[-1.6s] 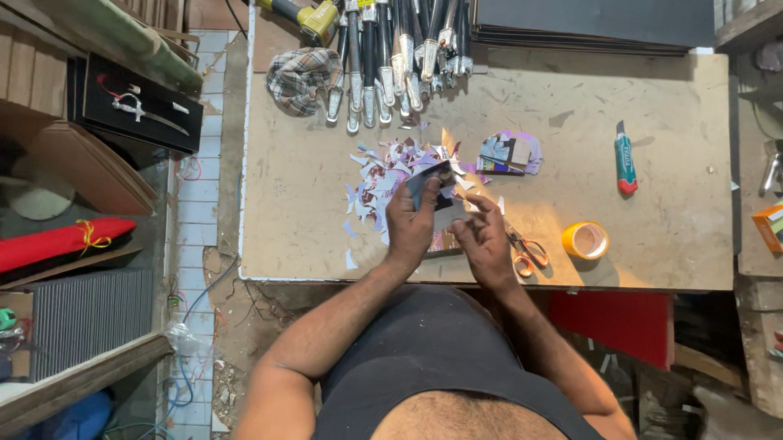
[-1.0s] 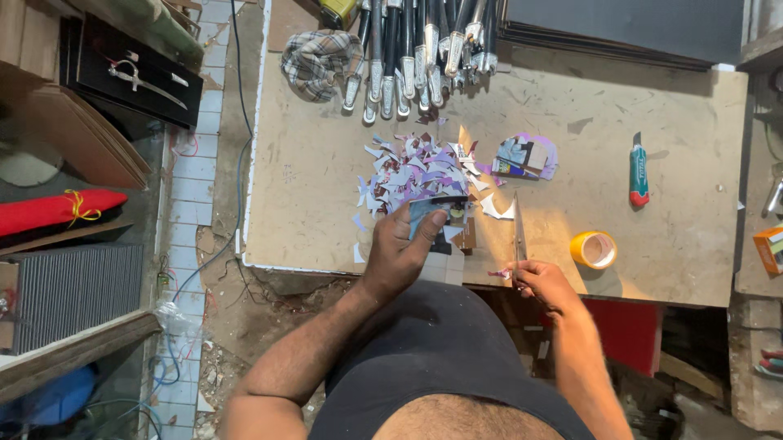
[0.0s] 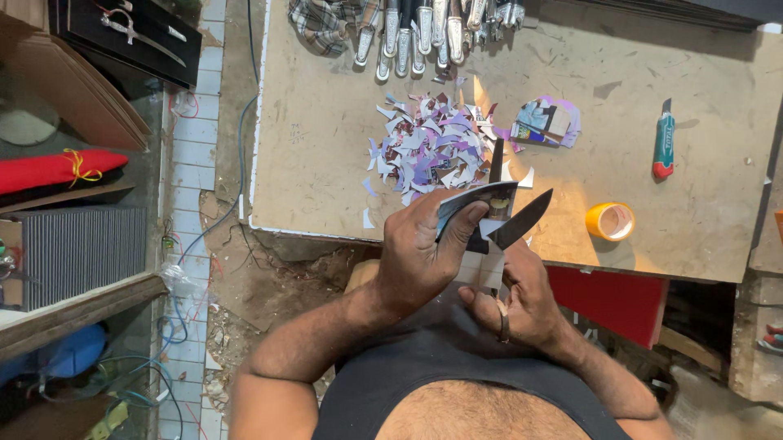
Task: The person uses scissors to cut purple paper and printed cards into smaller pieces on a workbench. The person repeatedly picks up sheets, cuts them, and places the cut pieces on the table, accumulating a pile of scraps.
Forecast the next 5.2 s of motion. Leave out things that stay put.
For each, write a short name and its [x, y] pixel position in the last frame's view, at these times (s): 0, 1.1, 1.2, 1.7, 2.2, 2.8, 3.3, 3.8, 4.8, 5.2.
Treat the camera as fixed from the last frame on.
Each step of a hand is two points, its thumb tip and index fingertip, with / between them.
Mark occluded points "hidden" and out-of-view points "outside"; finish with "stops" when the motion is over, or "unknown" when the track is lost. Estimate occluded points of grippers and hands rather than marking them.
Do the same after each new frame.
large metal scissors: [498, 251] [499, 262] [495, 257] [487, 227] [512, 202] [490, 234] [499, 234] [503, 243] [524, 214] [531, 223]
blue and grey printed card: [481, 232] [458, 272] [453, 256] [449, 232] [455, 228] [450, 193] [450, 195] [460, 208] [445, 196] [527, 138]
left hand: [480, 211]/[478, 198] [479, 241]/[483, 250] [473, 231]/[477, 242] [458, 205]/[462, 213] [465, 236]/[472, 235] [463, 194]/[469, 208] [465, 195]/[469, 187] [468, 218]/[468, 222] [445, 188]/[452, 204] [511, 168]/[507, 152]
right hand: [469, 291]/[468, 254] [490, 292]/[490, 270] [485, 285]/[491, 274] [479, 257]/[475, 254] [485, 249]/[488, 244] [466, 285]/[472, 236] [476, 270]/[491, 269] [494, 282]/[499, 266] [529, 242]/[540, 241] [550, 152]/[548, 140]

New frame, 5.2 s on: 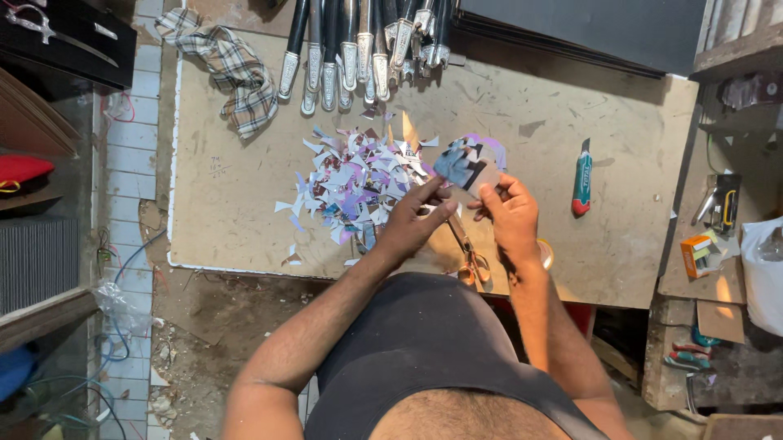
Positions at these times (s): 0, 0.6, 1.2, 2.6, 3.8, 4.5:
brown printed card: [399, 246] [393, 241] [391, 244] [397, 268] [401, 294] [339, 302]
left hand: [447, 206]/[445, 188] [376, 241]/[363, 230] [379, 241]/[366, 231] [382, 256]/[394, 243] [396, 275]/[416, 259] [344, 273]/[364, 263]
right hand: [485, 189]/[485, 176] [415, 244]/[421, 223] [410, 252]/[421, 230] [414, 264]/[421, 243] [409, 304]/[424, 269] [457, 282]/[457, 280]

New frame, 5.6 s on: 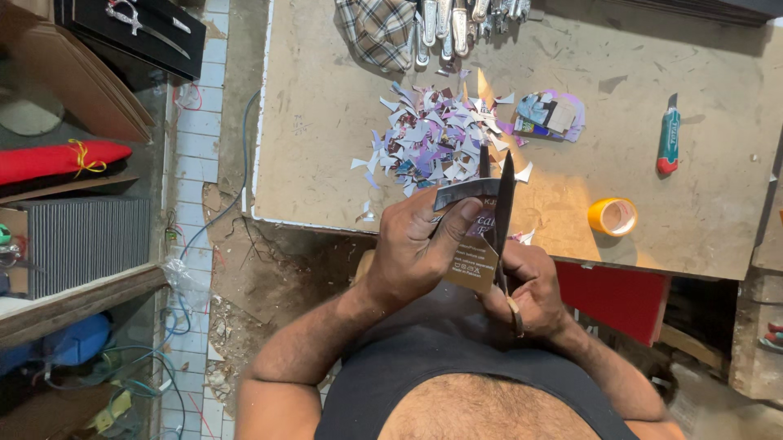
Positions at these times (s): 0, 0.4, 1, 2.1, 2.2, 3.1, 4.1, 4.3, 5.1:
large metal scissors: [499, 244] [502, 254] [490, 238] [517, 196] [516, 197] [496, 231] [500, 240] [495, 228] [506, 214]
brown printed card: [472, 238] [472, 252] [450, 239] [466, 213] [468, 213] [453, 186] [459, 201] [461, 192] [469, 149]
left hand: [473, 210]/[482, 201] [477, 219]/[487, 217] [465, 212]/[476, 226] [468, 228]/[479, 225] [471, 227]/[481, 224] [465, 191]/[477, 182] [469, 216]/[479, 216] [470, 203]/[476, 207] [479, 169]/[474, 173]
right hand: [478, 285]/[475, 274] [494, 286]/[493, 273] [484, 269]/[492, 266] [491, 242]/[486, 232] [493, 241]/[488, 230] [472, 261]/[484, 258] [490, 274]/[494, 269] [494, 264]/[504, 261] [500, 162]/[496, 149]

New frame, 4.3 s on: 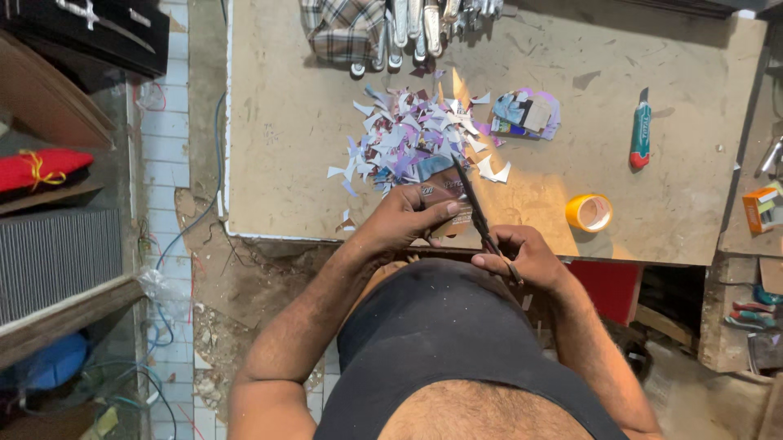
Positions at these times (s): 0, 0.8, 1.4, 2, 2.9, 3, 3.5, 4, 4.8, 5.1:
large metal scissors: [481, 226] [492, 211] [500, 201] stops
brown printed card: [445, 193] [452, 145] [495, 111] stops
brown printed card: hidden hidden [419, 197] [425, 196] [428, 189] [427, 191] [428, 200] [439, 198] [445, 185] [455, 173]
left hand: [454, 206]/[460, 209] [463, 167]/[458, 170] [387, 204]/[373, 192] [406, 206]/[389, 200] [411, 199]/[393, 193] [412, 200]/[394, 194] [415, 201]/[396, 195] [419, 204]/[416, 193] [437, 190]/[406, 167] [440, 163]/[447, 154]
right hand: [481, 264]/[490, 260] [484, 159]/[480, 145] [437, 206]/[440, 182] [442, 211]/[446, 175] [444, 201]/[447, 178] [440, 206]/[445, 173] [436, 202]/[434, 192] [455, 196]/[453, 185] [455, 199]/[454, 182] [461, 207]/[462, 183]

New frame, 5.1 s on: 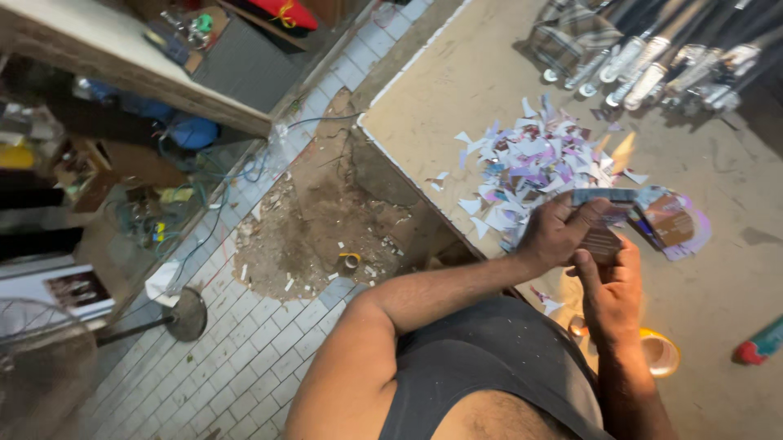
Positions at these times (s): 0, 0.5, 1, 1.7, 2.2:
large metal scissors: [577, 325] [594, 270] [589, 284] [622, 307] [614, 310]
brown printed card: [604, 222] [535, 209] [569, 226] [660, 278] [654, 285]
left hand: [599, 204]/[607, 204] [528, 191]/[534, 186] [573, 205]/[573, 206] [666, 254]/[655, 257] [664, 264]/[653, 262]
right hand: [582, 255]/[599, 237] [577, 297]/[597, 292] [575, 311]/[573, 310] [595, 338]/[598, 299] [590, 336]/[585, 326]

